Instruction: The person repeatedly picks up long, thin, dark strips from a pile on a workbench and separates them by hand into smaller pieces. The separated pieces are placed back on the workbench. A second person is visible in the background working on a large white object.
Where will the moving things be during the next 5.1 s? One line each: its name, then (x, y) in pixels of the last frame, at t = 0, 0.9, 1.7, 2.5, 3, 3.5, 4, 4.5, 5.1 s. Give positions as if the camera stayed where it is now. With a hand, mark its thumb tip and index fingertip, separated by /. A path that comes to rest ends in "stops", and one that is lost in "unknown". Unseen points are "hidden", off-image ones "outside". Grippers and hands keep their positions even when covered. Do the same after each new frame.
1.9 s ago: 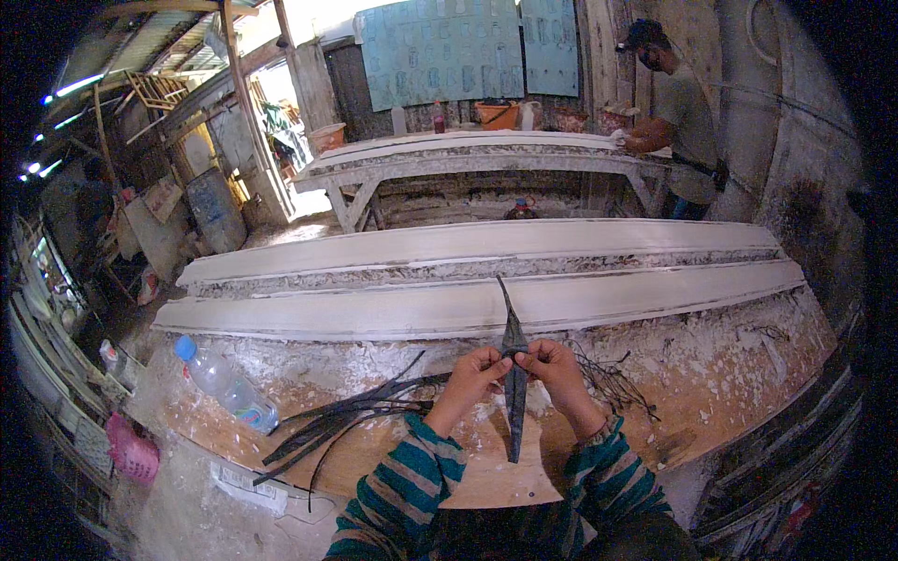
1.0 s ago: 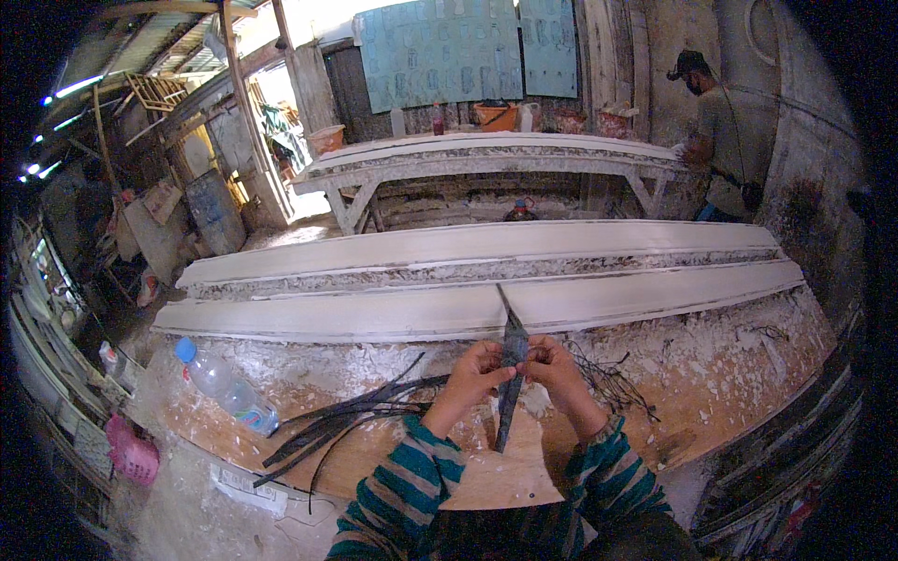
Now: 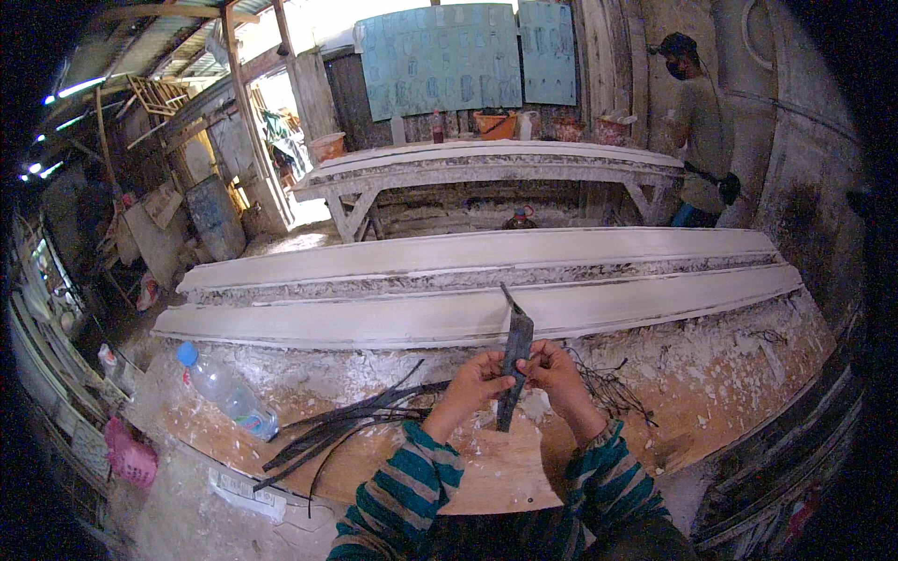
wide dark strip: (516, 353) (514, 345) (500, 341) (491, 384) (506, 394) (505, 393) (502, 402) (502, 411) (503, 424)
left hand: (515, 381)/(513, 357) (513, 380)/(513, 362) (506, 374)/(503, 350) (490, 357)/(490, 360) (509, 374)/(507, 382) (500, 369)/(502, 371) (494, 357)/(497, 366) (503, 366)/(503, 374) (502, 364)/(500, 374)
right hand: (519, 364)/(525, 356) (517, 365)/(526, 367) (513, 375)/(517, 366) (496, 413)/(494, 406) (513, 370)/(517, 374) (519, 367)/(516, 373) (512, 375)/(513, 384) (516, 366)/(523, 374) (508, 377)/(513, 381)

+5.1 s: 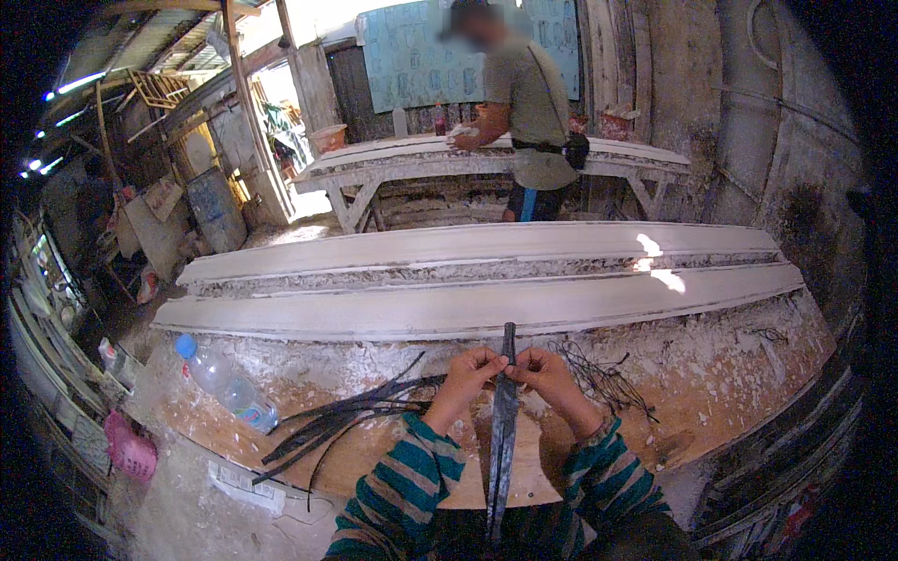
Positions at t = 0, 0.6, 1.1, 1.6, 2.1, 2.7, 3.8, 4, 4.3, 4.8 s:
wide dark strip: (504, 418) (508, 417) (503, 419) (505, 412) (485, 376) (506, 349) (507, 371) (505, 363) stops
left hand: (504, 357)/(501, 367) (502, 354)/(502, 361) (502, 358)/(500, 368) (490, 347)/(490, 358) (436, 325)/(447, 331) (505, 357)/(507, 359) (505, 356)/(503, 360) (509, 362)/(506, 362) stops
right hand: (509, 370)/(514, 374) (520, 358)/(524, 365) (523, 354)/(525, 364) (496, 389)/(498, 395) (500, 392)/(504, 392) (516, 363)/(523, 366) (520, 359)/(519, 363) (519, 360)/(518, 361) (518, 363)/(518, 364) (518, 369)/(521, 372)

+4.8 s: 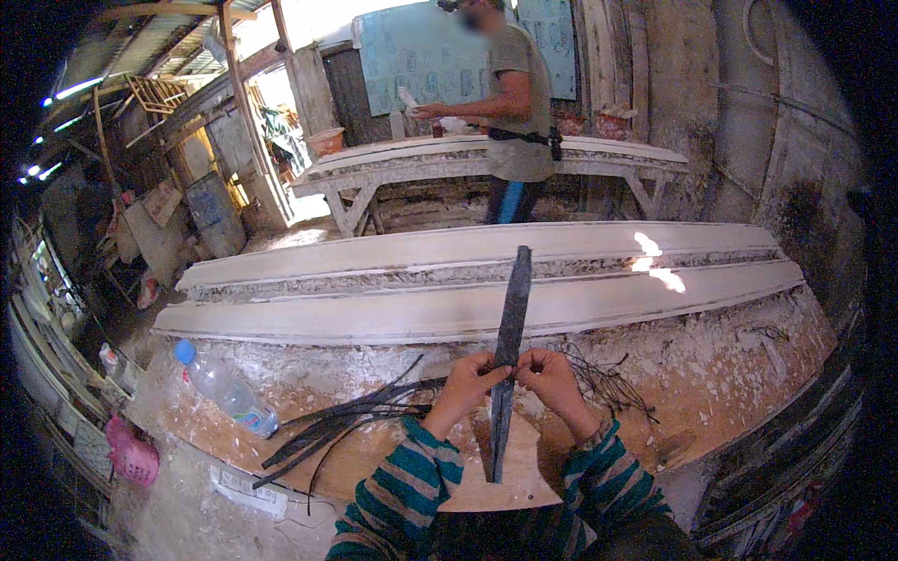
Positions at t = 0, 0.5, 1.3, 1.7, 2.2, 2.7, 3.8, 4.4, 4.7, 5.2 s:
wide dark strip: (505, 362) (505, 362) (503, 364) (494, 359) (349, 356) (349, 357) (418, 344) (354, 340) (345, 348) (438, 344)
narrow dark strip: hidden hidden hidden hidden (516, 366) (535, 367) (529, 382) (591, 342) (630, 346) (532, 371)
left hand: (509, 371)/(505, 370) (510, 371)/(510, 370) (503, 365)/(507, 367) (492, 358)/(499, 355) (319, 333)/(323, 331) (326, 329)/(330, 328) (404, 324)/(410, 326) (330, 334)/(334, 331) (334, 329)/(337, 325) (441, 330)/(444, 330)
right hand: (516, 371)/(520, 374) (512, 374)/(521, 372) (514, 369)/(514, 373) (518, 370)/(523, 370) (522, 372)/(528, 370) (536, 362)/(542, 360) (525, 369)/(535, 348) (604, 320)/(611, 310) (630, 314)/(630, 307) (526, 359)/(527, 339)

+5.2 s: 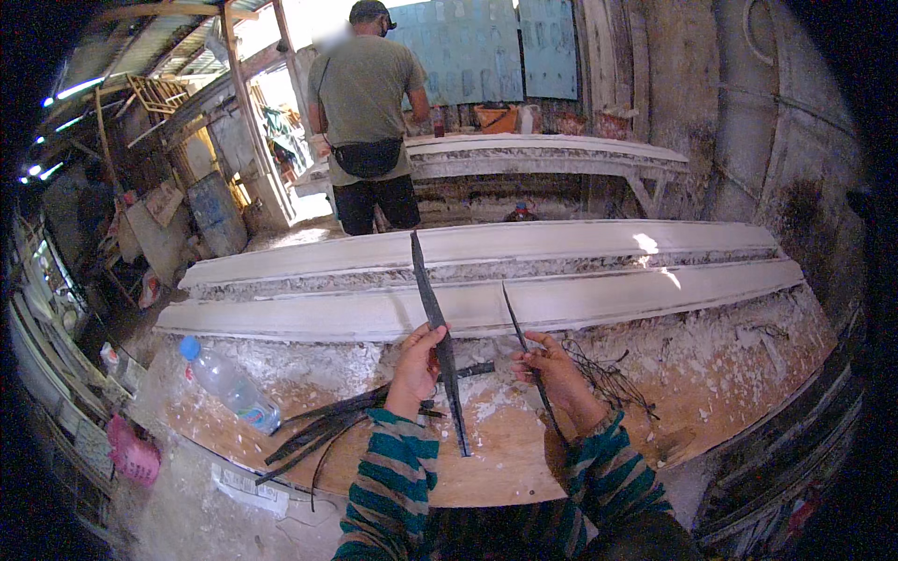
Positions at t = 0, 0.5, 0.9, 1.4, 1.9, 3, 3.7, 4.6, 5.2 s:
wide dark strip: (441, 341) (496, 363) (500, 360) (395, 332) (389, 343) (450, 365) (440, 353) (504, 363) (511, 362)
narrow dark strip: (533, 367) (528, 372) (525, 376) (575, 345) (574, 346) (528, 375) stops
left hand: (443, 327)/(446, 327) (501, 359)/(511, 356) (502, 360)/(507, 361) (375, 318)/(379, 316) (376, 326)/(387, 323) (450, 350)/(468, 342) (432, 331)/(443, 328) (508, 366)/(509, 357) (508, 366)/(503, 364)
right hand: (528, 356)/(528, 336) (520, 362)/(519, 338) (517, 364)/(516, 342) (577, 326)/(581, 313) (575, 326)/(578, 314) (523, 363)/(528, 341) (511, 371)/(508, 347) (513, 365)/(510, 365) (519, 366)/(522, 367)

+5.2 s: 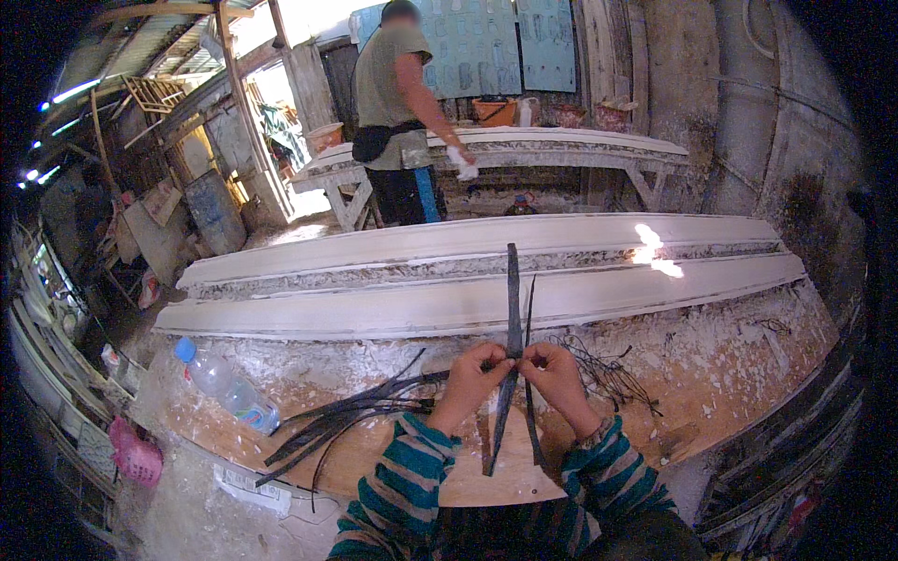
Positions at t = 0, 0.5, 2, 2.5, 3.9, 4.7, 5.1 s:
wide dark strip: (512, 359) (514, 361) (511, 359) (387, 342) (512, 361) (513, 364) (521, 349)
left hand: (510, 362)/(504, 361) (511, 366)/(507, 359) (501, 362)/(505, 361) (370, 330)/(374, 326) (511, 366)/(507, 359) (512, 365)/(511, 367) (496, 358)/(502, 351)

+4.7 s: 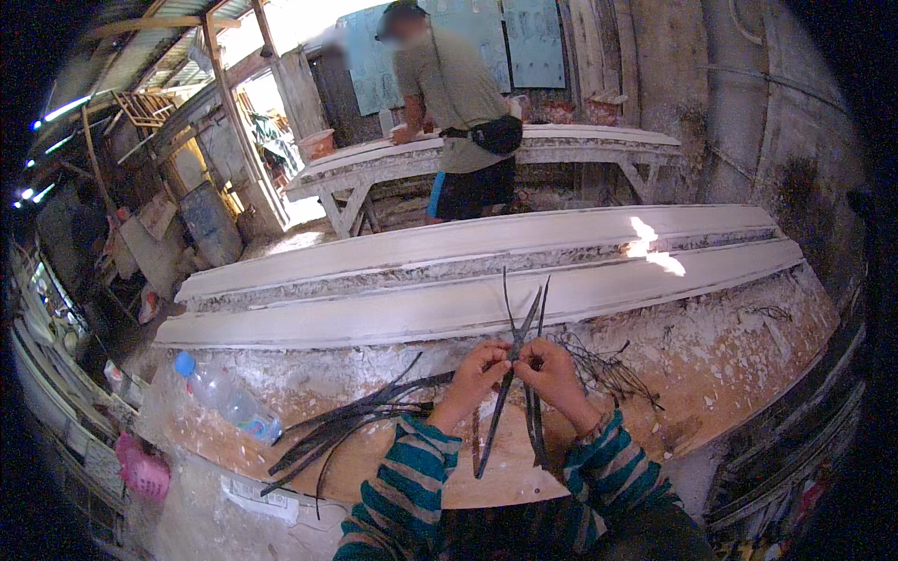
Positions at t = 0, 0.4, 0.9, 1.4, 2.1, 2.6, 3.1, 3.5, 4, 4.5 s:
wide dark strip: (511, 365) (518, 349) (566, 326) (556, 347) (541, 358) (509, 373) (469, 336) (468, 319) (475, 316) (465, 320)
thin dark strand: hidden (511, 370) (350, 312) (347, 316) (456, 374) (440, 372) stops
left hand: (509, 365)/(509, 367) (493, 359)/(499, 352) (342, 325)/(349, 326) (344, 323)/(352, 320) (475, 343)/(466, 320) (474, 354)/(488, 343) (411, 328)/(415, 313) (399, 324)/(402, 311) (398, 324)/(398, 311) (392, 323)/(392, 308)
right hand: (519, 365)/(527, 365) (531, 354)/(534, 351) (569, 325)/(571, 332) (565, 328)/(564, 328) (542, 372)/(540, 373) (521, 389)/(517, 390) (522, 367)/(510, 367) (536, 341)/(527, 339) (553, 325)/(537, 332) (538, 339)/(529, 337)

